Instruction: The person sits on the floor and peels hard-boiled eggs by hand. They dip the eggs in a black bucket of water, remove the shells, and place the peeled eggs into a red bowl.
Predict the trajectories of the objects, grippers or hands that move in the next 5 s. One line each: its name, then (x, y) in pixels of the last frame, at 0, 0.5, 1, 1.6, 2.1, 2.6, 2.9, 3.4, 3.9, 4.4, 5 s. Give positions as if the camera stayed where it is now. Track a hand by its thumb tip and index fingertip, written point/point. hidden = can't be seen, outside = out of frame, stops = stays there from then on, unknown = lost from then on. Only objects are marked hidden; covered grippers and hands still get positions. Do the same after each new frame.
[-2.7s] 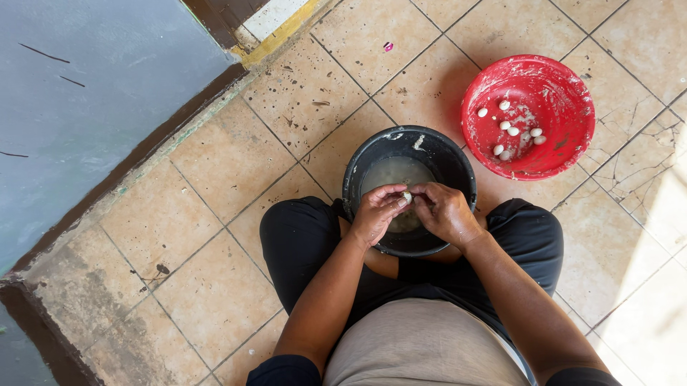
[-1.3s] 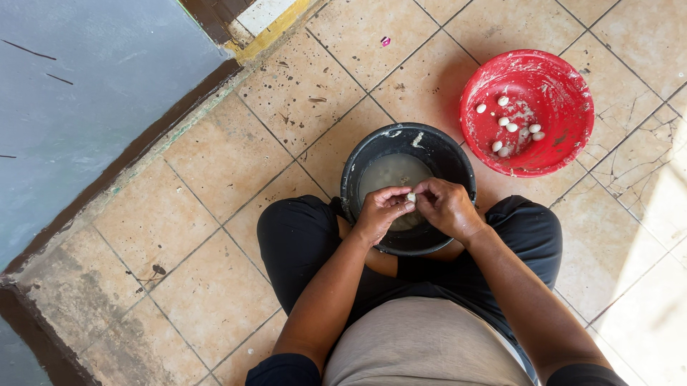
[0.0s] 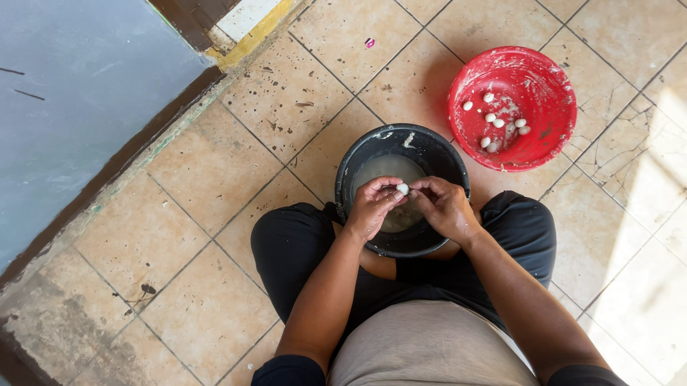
small hard-boiled egg: (403, 189) (410, 192) (404, 188) (408, 191) (405, 185) (410, 191) (410, 187) (415, 201) (458, 156) (504, 108) (504, 108)
left hand: (400, 194)/(401, 184) (405, 199)/(403, 189) (400, 193)/(406, 181) (402, 193)/(407, 181) (400, 192)/(403, 178) (406, 197)/(407, 183) (401, 192)/(406, 178) (418, 202)/(414, 177) (370, 165)/(377, 159) (367, 170)/(374, 166) (403, 191)/(401, 179)
right hand: (415, 196)/(413, 188) (414, 194)/(417, 189) (416, 197)/(415, 194) (412, 187)/(409, 183) (413, 191)/(412, 182) (413, 190)/(412, 186) (418, 188)/(418, 182) (424, 181)/(410, 181) (500, 131)/(502, 123) (413, 199)/(409, 196) (408, 193)/(405, 188)

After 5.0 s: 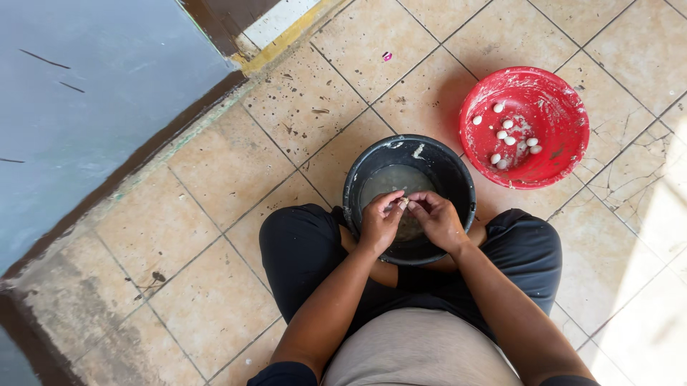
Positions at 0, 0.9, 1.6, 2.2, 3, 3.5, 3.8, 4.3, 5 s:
small hard-boiled egg: (405, 203) (414, 207) (410, 212) (411, 203) (412, 206) (414, 210) (413, 212) (417, 211) (413, 208)
left hand: (406, 203)/(405, 192) (411, 207)/(414, 198) (407, 214)/(410, 204) (408, 211)/(411, 196) (408, 208)/(414, 195) (411, 214)/(411, 206) (414, 214)/(413, 207) (409, 212)/(418, 203) (411, 209)/(409, 203)
right hand: (411, 205)/(408, 200) (424, 211)/(423, 206) (419, 214)/(416, 207) (425, 208)/(424, 201) (424, 210)/(425, 204) (422, 210)/(419, 203) (419, 213)/(418, 206) (429, 206)/(425, 203) (420, 210)/(421, 204)

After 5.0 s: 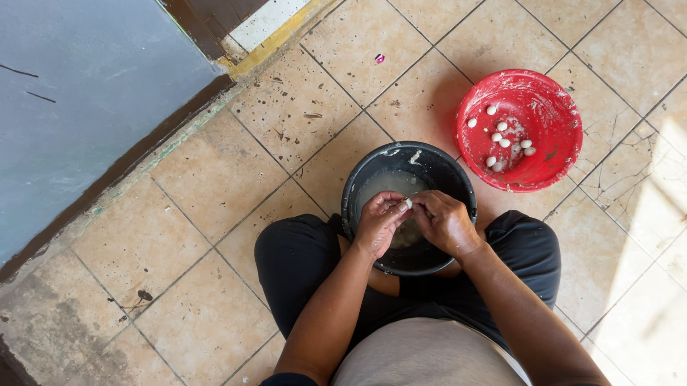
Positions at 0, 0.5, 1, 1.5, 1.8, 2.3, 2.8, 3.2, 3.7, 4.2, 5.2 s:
small hard-boiled egg: (407, 204) (412, 207) (412, 208) (413, 209) (410, 207) (412, 209) (411, 209) (403, 200) (413, 207) (421, 210) (500, 122)
left hand: (404, 205)/(401, 199) (409, 208)/(405, 202) (408, 209)/(407, 203) (405, 206)/(409, 199) (410, 211)/(413, 198) (417, 214)/(415, 199) (416, 212)/(415, 195) (400, 200)/(405, 191) (410, 208)/(410, 199) (422, 211)/(418, 196) (371, 185)/(375, 182)
right hand: (415, 206)/(415, 200) (418, 206)/(417, 200) (423, 211)/(421, 207) (425, 209)/(423, 206) (427, 207)/(424, 205) (421, 209)/(419, 202) (421, 206)/(422, 203) (425, 205)/(426, 194) (420, 206)/(419, 199) (432, 198)/(422, 194) (378, 213)/(383, 215)

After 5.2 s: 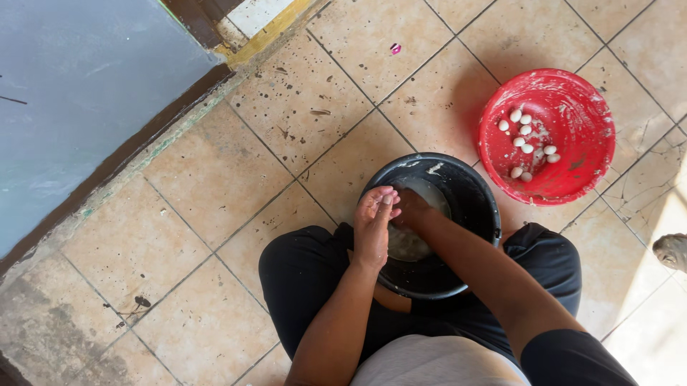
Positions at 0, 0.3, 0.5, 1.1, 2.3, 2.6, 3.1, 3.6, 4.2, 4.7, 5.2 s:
small hard-boiled egg: hidden hidden (423, 222) (418, 226) (426, 222) (423, 224) (423, 233) (422, 241) (434, 233) (437, 231) (431, 232)
left hand: (389, 196)/(392, 191) (392, 199)/(397, 193) (405, 210)/(405, 196) (416, 223)/(414, 204) (418, 224)/(425, 213) (409, 226)/(405, 203) (422, 237)/(421, 213) (422, 239)/(427, 222) (429, 240)/(433, 220) (424, 233)/(427, 220) (424, 233)/(426, 223)
right hand: (388, 213)/(392, 214) (398, 228)/(399, 225) (422, 228)/(417, 221) (433, 236)/(435, 230) (437, 224)/(434, 222) (433, 227)/(431, 224) (438, 240)/(437, 232) (432, 248)/(428, 235) (447, 233)/(444, 229) (449, 245)/(451, 229) (443, 235)/(441, 228)

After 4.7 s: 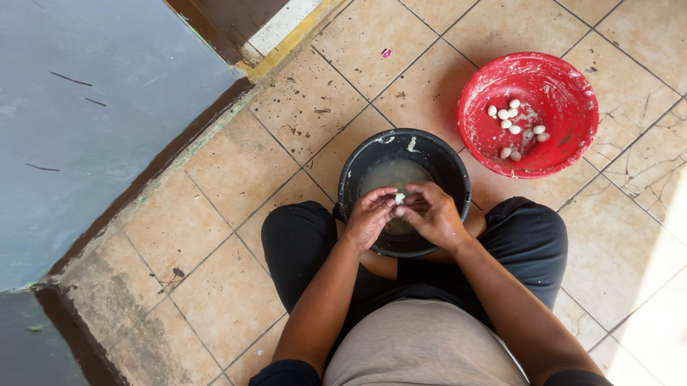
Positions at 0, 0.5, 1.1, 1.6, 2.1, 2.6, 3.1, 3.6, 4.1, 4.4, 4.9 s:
right hand: (406, 208)/(408, 194) (398, 197)/(396, 191) (401, 195)/(399, 191) (404, 194)/(404, 186) (397, 199)/(396, 191) (405, 197)/(405, 193) (415, 190)/(413, 186) (395, 199)/(394, 193) (406, 196)/(406, 193) (402, 197)/(404, 188) (400, 197)/(400, 191)

